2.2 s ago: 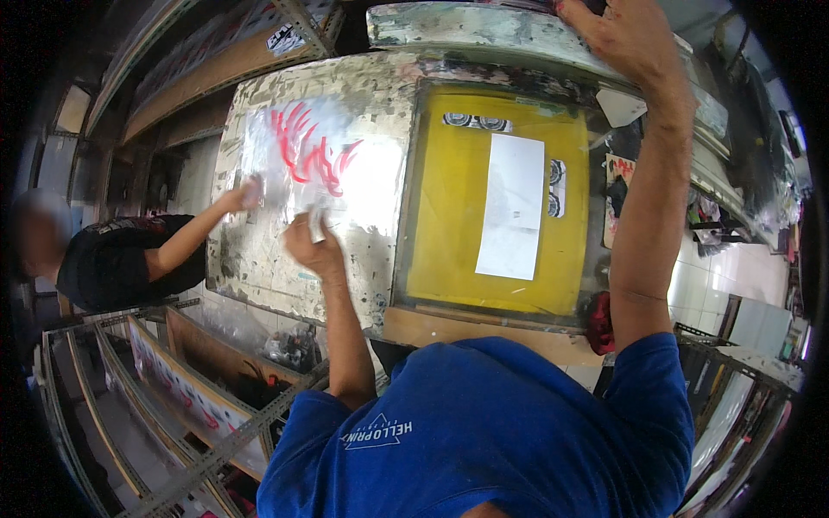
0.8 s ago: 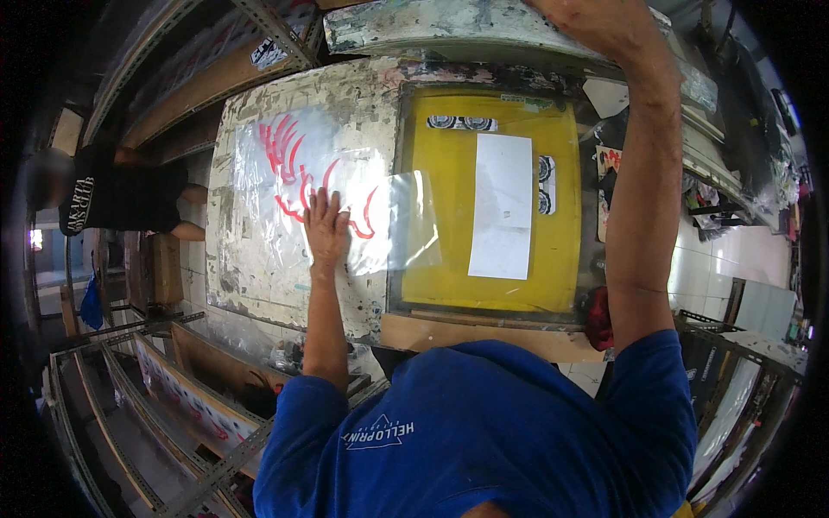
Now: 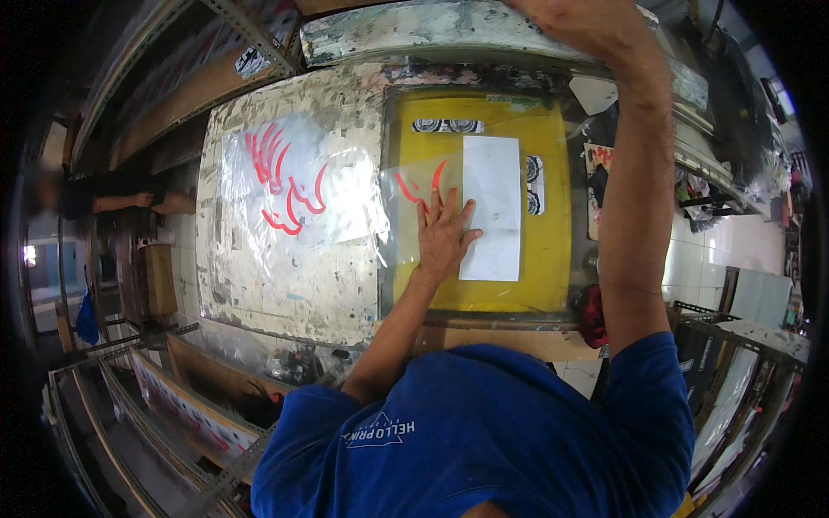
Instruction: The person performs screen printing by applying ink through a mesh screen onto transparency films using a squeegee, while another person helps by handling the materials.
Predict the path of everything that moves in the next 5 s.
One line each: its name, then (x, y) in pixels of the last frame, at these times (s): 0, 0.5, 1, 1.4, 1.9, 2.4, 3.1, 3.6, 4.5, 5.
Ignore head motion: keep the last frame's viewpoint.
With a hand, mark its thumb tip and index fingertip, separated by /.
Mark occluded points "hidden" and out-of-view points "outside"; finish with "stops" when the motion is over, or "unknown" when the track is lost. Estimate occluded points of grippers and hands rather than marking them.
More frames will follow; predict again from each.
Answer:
ink-stained screen printing frame: (486, 28) (488, 29) (494, 48) (487, 155) (490, 162) (485, 164) (487, 133) (491, 42) (477, 35) (481, 34)
ink-stained squeegee: hidden hidden (475, 9) (501, 201) (497, 170) (493, 69) (500, 160) (484, 5) stops
clear film with red print: (421, 189) (447, 160) (450, 163) hidden hidden hidden hidden (445, 170) (191, 161) (191, 161)
clear film with red print: (307, 193) (307, 193) (307, 193) (307, 193) (307, 193) (307, 193) (307, 193) (307, 193) (310, 194) (404, 185)
left hand: (478, 232)/(470, 203) (489, 211)/(488, 182) (490, 198)/(476, 161) (438, 260)/(400, 227) (435, 274)/(404, 250) (434, 276)/(403, 250) (398, 216)/(363, 196) (416, 215)/(408, 214) (379, 220)/(367, 209) (446, 227)/(426, 197)
right hand: outside outside (515, 14)/outside (499, 205)/(483, 173) (493, 185)/(476, 150) (493, 75)/(475, 52) (519, 185)/(498, 131) (520, 2)/outside outside outside

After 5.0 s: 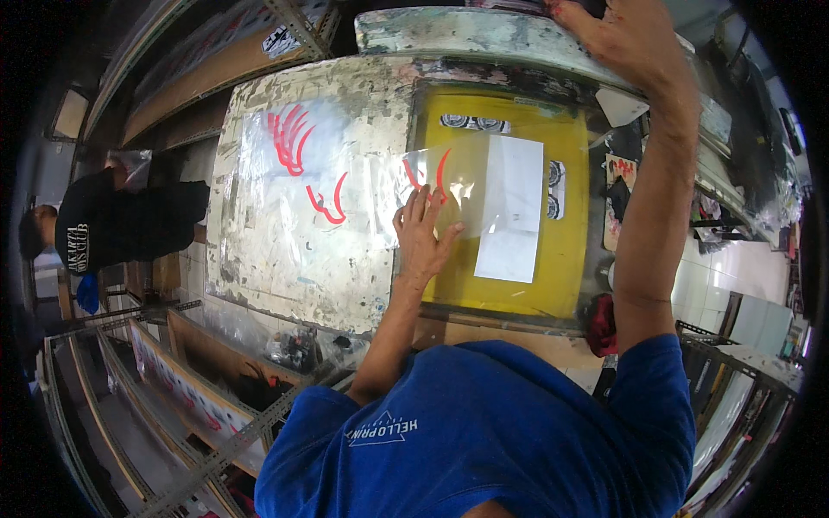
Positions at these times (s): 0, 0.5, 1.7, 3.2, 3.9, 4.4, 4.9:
ink-stained screen printing frame: (525, 36) (529, 38) (532, 55) (507, 166) (527, 120) (537, 38) (528, 27)
ink-stained squeegee: (531, 4) hidden (525, 16) (521, 73) (547, 121) outside hidden
clear film with red print: (427, 177) (454, 166) (474, 160) hidden hidden (475, 162) (389, 159)
left hand: (465, 223)/(447, 192) (495, 216)/(493, 191) (502, 201)/(495, 167) (445, 271)/(417, 242) (413, 176)/(383, 151) (430, 178)/(422, 178) (334, 187)/(336, 192)
right hand: (562, 8)/outside (561, 3)/outside (560, 19)/outside (517, 77)/(504, 56) (543, 141)/(539, 87) outside outside

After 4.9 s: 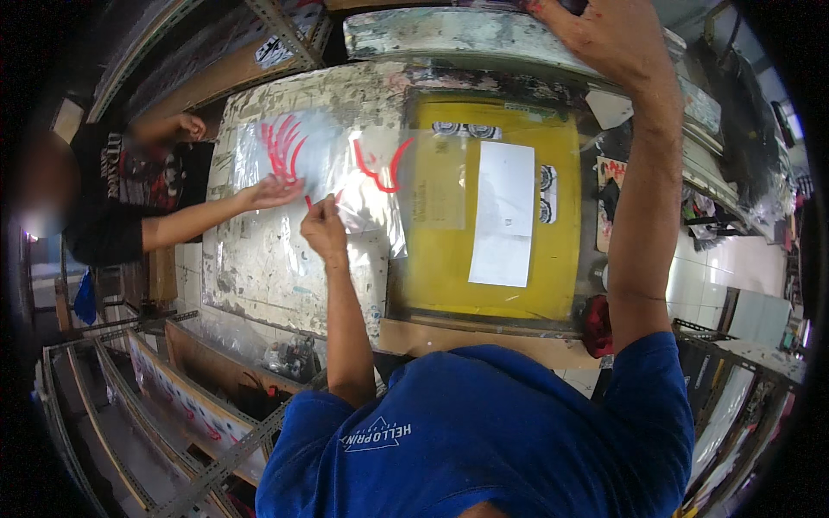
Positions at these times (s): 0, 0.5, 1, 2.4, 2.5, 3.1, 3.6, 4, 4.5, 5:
ink-stained screen printing frame: (516, 34) (511, 31) (516, 29) (512, 134) (510, 151) (505, 170) (503, 174) (502, 169) (508, 175) (529, 134)
ink-stained squeegee: hidden hidden hidden (524, 144) (516, 182) (511, 185) (514, 81) (513, 75) (526, 85) (555, 138)
clear film with red print: (324, 207) (327, 217) (432, 202) hidden hidden hidden hidden hidden hidden hidden
clear film with red print: (382, 168) (273, 157) (273, 157) hidden hidden hidden hidden hidden hidden hidden
left hand: (328, 196)/(331, 201) (393, 241)/(385, 229) (468, 247)/(455, 219) (444, 223)/(389, 175) (444, 228)/(389, 184) (438, 277)/(414, 248) (438, 278)/(413, 248) (439, 275)/(411, 247) (433, 273)/(408, 247) (398, 175)/(360, 150)
right hand: outside outside outside (521, 169)/(515, 128) (518, 194)/(512, 157) (511, 201)/(494, 163) (513, 87)/(500, 65) (517, 79)/(504, 57) (532, 91)/(525, 64) (556, 160)/(541, 109)

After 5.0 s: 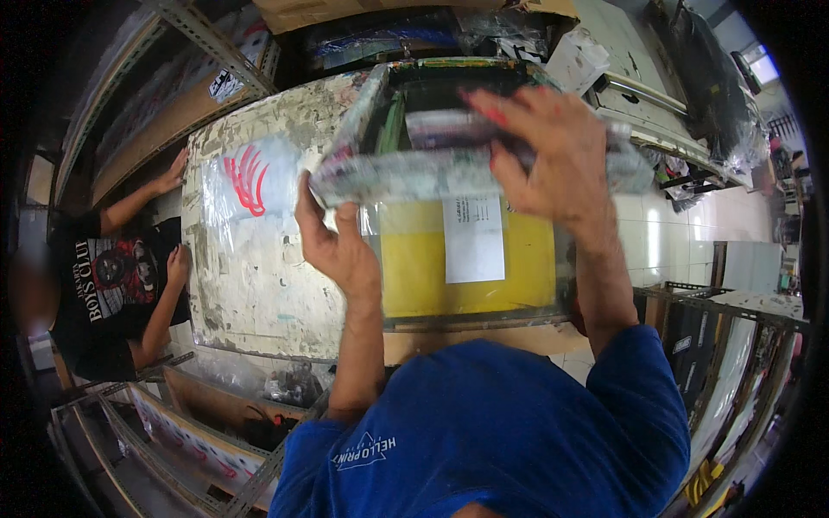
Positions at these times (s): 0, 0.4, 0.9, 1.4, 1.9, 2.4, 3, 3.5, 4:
ink-stained screen printing frame: (473, 129) (459, 43) (458, 32) (417, 24) (427, 34) (421, 28) (423, 30) (416, 33) (416, 24)
ink-stained squeegee: (499, 129) (494, 82) (486, 25) outside outside outside outside outside outside
clear film with red print: hidden (432, 165) (434, 150) (287, 230) (214, 241) stops
left hand: (351, 194)/(312, 175) (383, 229)/(354, 224) (367, 218)/(374, 225) (263, 299)/(268, 300) (301, 178)/(277, 173) (301, 170)/(272, 161) (290, 172)/(270, 158) (271, 169)/(265, 163) (285, 182)/(283, 182)
right hand: (504, 151)/(480, 103) outside outside outside outside outside outside outside outside

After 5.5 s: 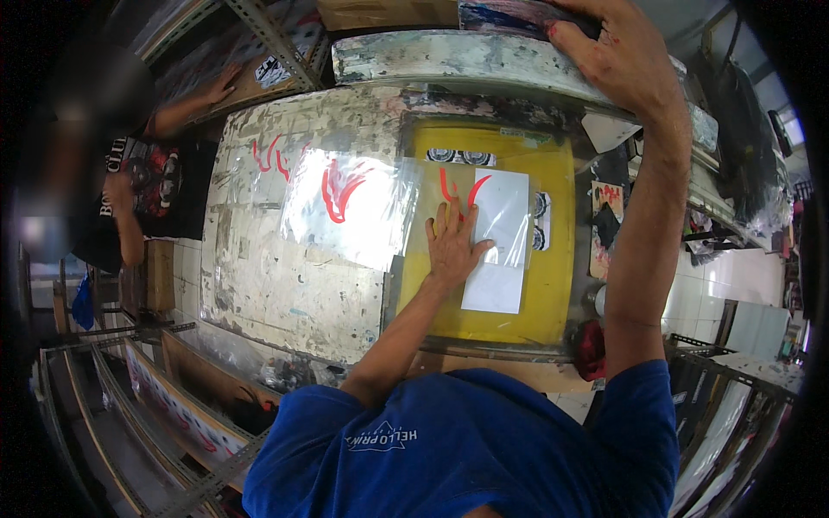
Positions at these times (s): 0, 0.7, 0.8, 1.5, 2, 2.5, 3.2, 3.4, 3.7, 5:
ink-stained screen printing frame: (518, 62) (505, 62) (521, 61) (511, 59) (514, 64) (517, 86) (501, 199) (499, 197) (495, 197) (517, 95)
ink-stained squeegee: (525, 17) (513, 18) (531, 17) (522, 16) (524, 23) (527, 44) (507, 265) (510, 210) (511, 130) hidden
clear film with red print: (462, 196) (453, 194) (462, 192) (438, 193) (461, 189) (460, 195) hidden hidden hidden (461, 203)
left hand: (491, 242)/(474, 206) (489, 225)/(458, 188) (482, 205)/(449, 167) (480, 227)/(462, 188) (504, 229)/(491, 192) (508, 215)/(490, 169) (440, 300)/(406, 266) (435, 304)/(409, 274) (436, 304)/(408, 273) (409, 238)/(399, 235)
right hand: (562, 28)/outside (539, 14)/outside (572, 32)/(556, 14) (565, 37)/(539, 4) (566, 30)/(549, 1) (565, 51)/(546, 22) (498, 277)/(486, 243) (508, 224)/(492, 186) (512, 136)/(494, 106) (552, 52)/(542, 20)

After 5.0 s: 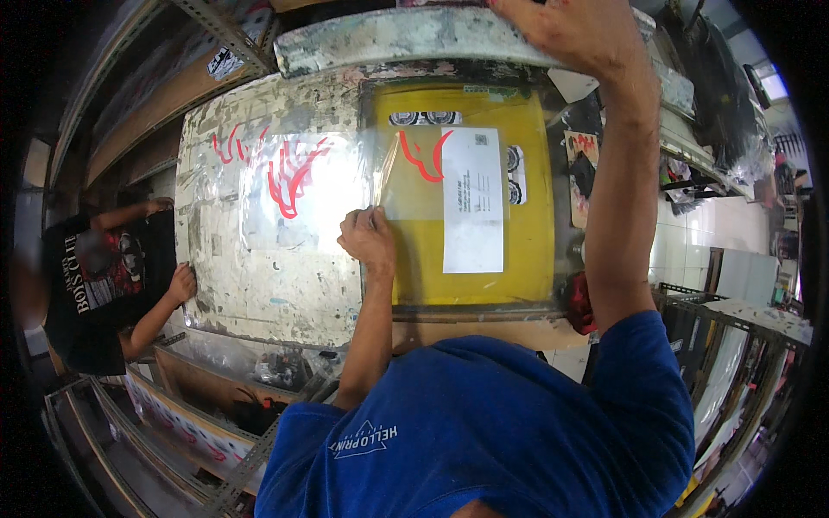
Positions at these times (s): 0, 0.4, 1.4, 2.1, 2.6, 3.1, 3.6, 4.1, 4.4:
ink-stained screen printing frame: (473, 39) (468, 24) (451, 13) (472, 20) (471, 23) (470, 142) (468, 153) (461, 160) (463, 159)
ink-stained squeegee: hidden hidden outside hidden hidden (484, 183) (477, 192) (467, 63) (469, 66)
clear film with red print: (426, 159) (423, 143) (167, 182) hidden hidden hidden hidden hidden hidden
clear film with red print: hidden hidden (301, 187) (421, 160) (423, 158) hidden hidden hidden hidden
left hand: (380, 209)/(369, 208) (359, 190)/(362, 194) (326, 210)/(326, 211) (467, 199)/(457, 168) (473, 195)/(463, 162) (408, 238)/(365, 205) (414, 268)/(384, 246) stops
right hand: outside outside outside outside outside (488, 191)/(473, 156) (475, 208)/(454, 172) (468, 70)/(448, 48) (475, 74)/(463, 49)

